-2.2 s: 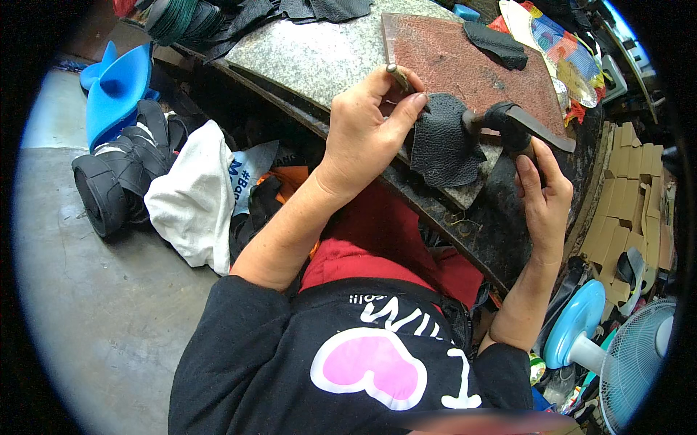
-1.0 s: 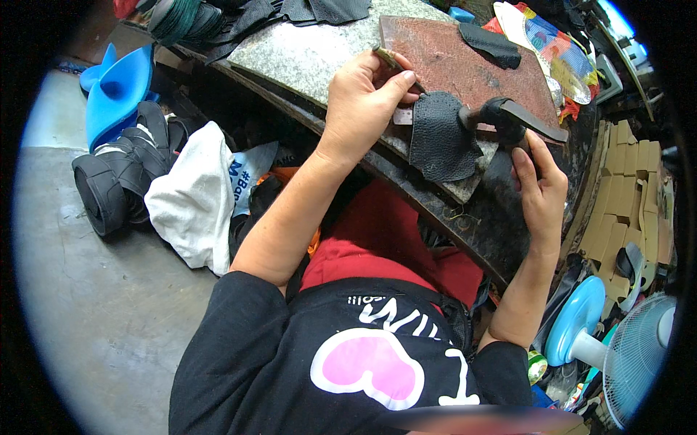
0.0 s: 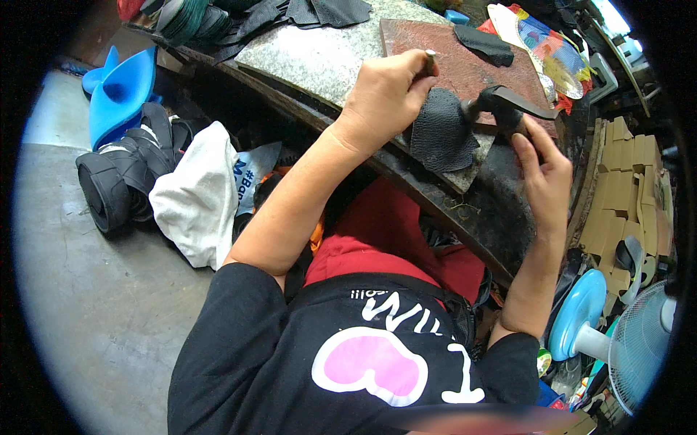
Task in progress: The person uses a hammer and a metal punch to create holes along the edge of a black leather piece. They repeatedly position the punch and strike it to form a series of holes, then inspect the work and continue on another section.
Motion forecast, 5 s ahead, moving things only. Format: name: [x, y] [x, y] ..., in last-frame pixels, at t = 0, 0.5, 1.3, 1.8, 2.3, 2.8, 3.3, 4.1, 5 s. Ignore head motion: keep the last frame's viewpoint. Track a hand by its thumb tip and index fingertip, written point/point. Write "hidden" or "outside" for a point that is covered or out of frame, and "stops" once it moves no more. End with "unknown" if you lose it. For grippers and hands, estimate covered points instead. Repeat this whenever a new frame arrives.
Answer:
hammer with black-wrapped head: [502, 110] [586, 61] [481, 102] [481, 102] [641, 164] [522, 76] [487, 101] [514, 102] [498, 105]
slim metal punch: [429, 64] [443, 67] [409, 62] [410, 61] [452, 70] [454, 74] [390, 50] [396, 73] [390, 74]
left hand: [430, 80]/[430, 66] [441, 81]/[440, 71] [415, 65]/[419, 63] [423, 70]/[423, 68] [445, 80]/[446, 71] [442, 80]/[447, 70] [398, 47]/[403, 47] [410, 78]/[411, 76] [403, 76]/[402, 73]
right hand: [522, 139]/[523, 120] [587, 107]/[586, 76] [492, 130]/[500, 108] [495, 132]/[504, 111] [617, 117]/[602, 101] [555, 108]/[551, 85] [496, 127]/[504, 105] [519, 129]/[521, 108] [505, 130]/[511, 114]

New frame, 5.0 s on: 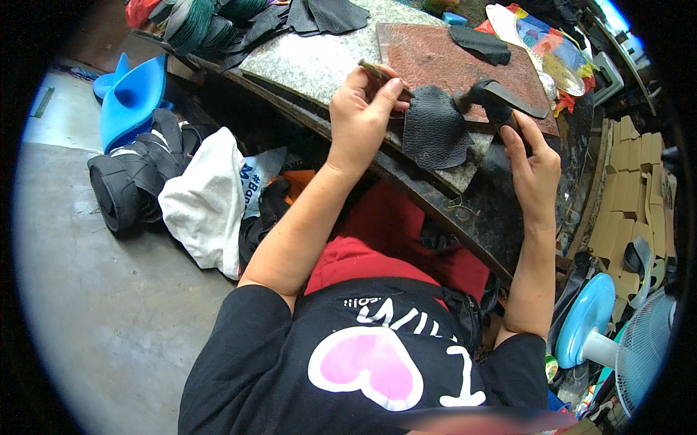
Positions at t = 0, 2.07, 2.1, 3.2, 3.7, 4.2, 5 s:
hammer with black-wrapped head: [494, 104] [492, 106] [492, 105] [498, 111] [511, 105] stops
slim metal punch: [384, 77] [405, 61] [399, 58] [392, 66] [365, 112] [381, 119] [388, 110]
left hand: [397, 78]/[397, 76] [420, 64]/[422, 60] [414, 61]/[417, 57] [405, 68]/[406, 65] [378, 117]/[380, 110] [395, 130]/[397, 122] [403, 121]/[403, 114]
right hand: [503, 128]/[509, 113] [500, 129]/[508, 109] [500, 130]/[508, 109] [506, 137]/[512, 121] [518, 129]/[523, 113] stops

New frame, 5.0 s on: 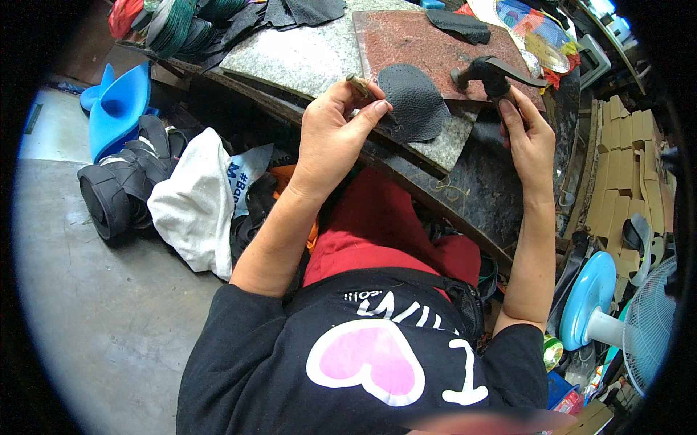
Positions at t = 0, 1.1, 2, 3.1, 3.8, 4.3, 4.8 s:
hammer with black-wrapped head: [493, 79] [489, 82] [490, 81] [474, 68] [492, 75] stops
slim metal punch: [366, 94] [359, 83] [331, 62] [355, 71] [283, 32] outside outside
black leather piece: [412, 103] [412, 103] [412, 103] [388, 77] [309, 43] [315, 47] [315, 47]
black leather piece: [315, 10] [315, 10] [315, 10] [315, 10] [315, 10] [315, 10] [336, 10]
left hand: [383, 103]/[382, 97] [366, 85]/[367, 75] [347, 66]/[347, 61] [369, 82]/[369, 76] [295, 35]/[293, 32] [308, 3]/[300, 4] [329, 6]/[319, 1]
right hand: [502, 103]/[505, 86] [495, 106]/[503, 90] [495, 106]/[502, 91] [487, 94]/[494, 77] [504, 97]/[510, 80] stops

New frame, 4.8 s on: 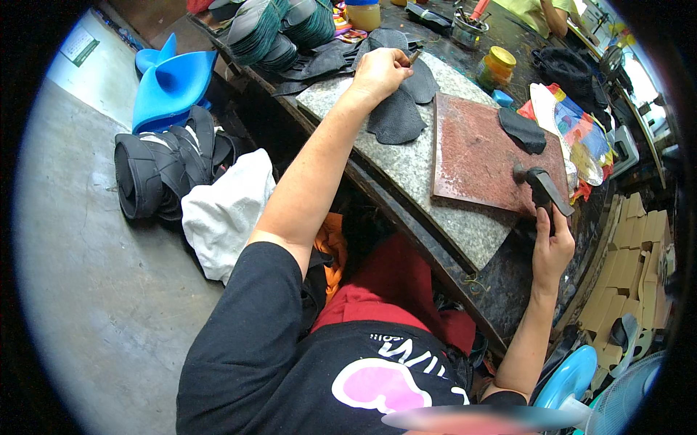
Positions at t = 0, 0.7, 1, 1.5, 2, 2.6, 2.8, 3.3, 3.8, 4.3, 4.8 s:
slim metal punch: [413, 59] [423, 56] [476, 83] [487, 166] [484, 205] [469, 201] [468, 200] [469, 200] [473, 199] [472, 199] [476, 207]
black leather piece: [419, 80] [425, 72] [491, 126] [499, 210] [513, 229] [509, 223] [509, 223] [510, 224] [506, 227] [504, 224] [500, 230]
left hand: [413, 72]/[404, 62] [421, 65]/[415, 53] [472, 106]/[470, 97] [482, 185]/[481, 178] [483, 218]/[483, 213] [472, 204]/[474, 205] [472, 201]/[474, 202] [474, 206]/[474, 203] [479, 217]/[471, 208] stops
right hand: [541, 211]/[550, 202] [543, 208]/[548, 200] [540, 207]/[550, 195] [549, 213]/[549, 196] [536, 212]/[535, 217] [534, 207]/[534, 210] [533, 208]/[533, 207] [535, 208]/[535, 206] [533, 207]/[527, 208] [532, 209]/[527, 208] [519, 217]/[524, 206]

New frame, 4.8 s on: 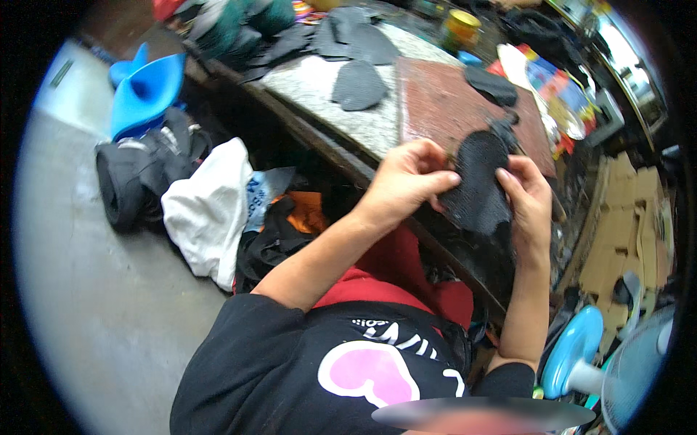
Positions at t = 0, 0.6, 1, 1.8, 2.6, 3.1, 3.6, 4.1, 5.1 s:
slim metal punch: [449, 161] [361, 71] [334, 27] [410, 26] [448, 95] [450, 92] [450, 91] [450, 93] [449, 119]
black leather piece: [478, 183] [377, 89] [359, 83] stops
black leather piece: [372, 45] [372, 45] [372, 45] [478, 58] [503, 133] [503, 132] [504, 133] [502, 133] [476, 194]
left hand: [455, 177]/[447, 165] [362, 85]/[355, 79] [337, 37]/[328, 37] [442, 59]/[418, 43] [470, 128]/[461, 107] [468, 123]/[461, 105] [470, 119]/[463, 105] [469, 123]/[462, 106] [478, 154]/[456, 136]
right hand: [498, 170]/[502, 160] [494, 173]/[497, 179] [502, 172]/[504, 175] [527, 163]/[502, 157] [518, 162]/[510, 162] [516, 162]/[517, 149] [514, 165]/[520, 142] [516, 168]/[519, 144] [515, 170]/[496, 177]

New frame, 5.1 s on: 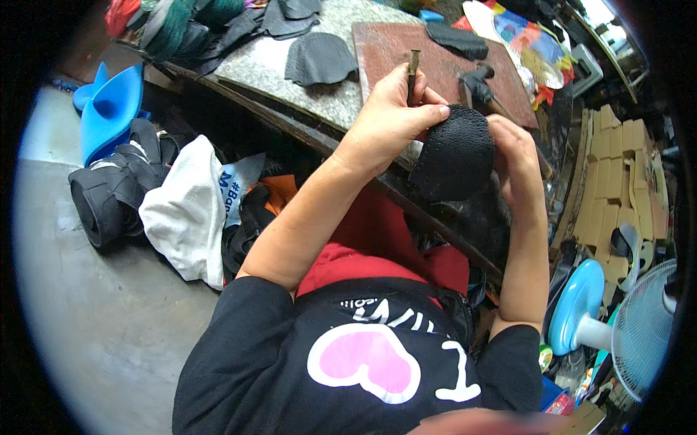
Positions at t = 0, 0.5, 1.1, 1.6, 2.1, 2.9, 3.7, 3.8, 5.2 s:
slim metal punch: [413, 77] [414, 88] [410, 97] [302, 20] [252, 7] [440, 79] [402, 70] [402, 70] [399, 75]
black leather piece: [454, 153] [457, 168] [455, 159] [341, 60] [332, 68] stops
black leather piece: [300, 7] [300, 7] [300, 7] [300, 7] outside [499, 109] [484, 116] stops
left hand: [450, 110]/[423, 93] [446, 118]/[426, 104] [448, 132]/[426, 116] [330, 49]/[304, 38] [298, 8]/[271, 1] [459, 107]/[441, 87] [442, 93]/[421, 82] [441, 93]/[421, 82] [436, 96]/[413, 82]
right hand: [493, 124]/[474, 134] [483, 133]/[474, 137] [478, 129]/[471, 134] [494, 122]/[491, 118] [483, 124]/[470, 130] [499, 112]/[494, 108] [495, 114]/[490, 116] stops

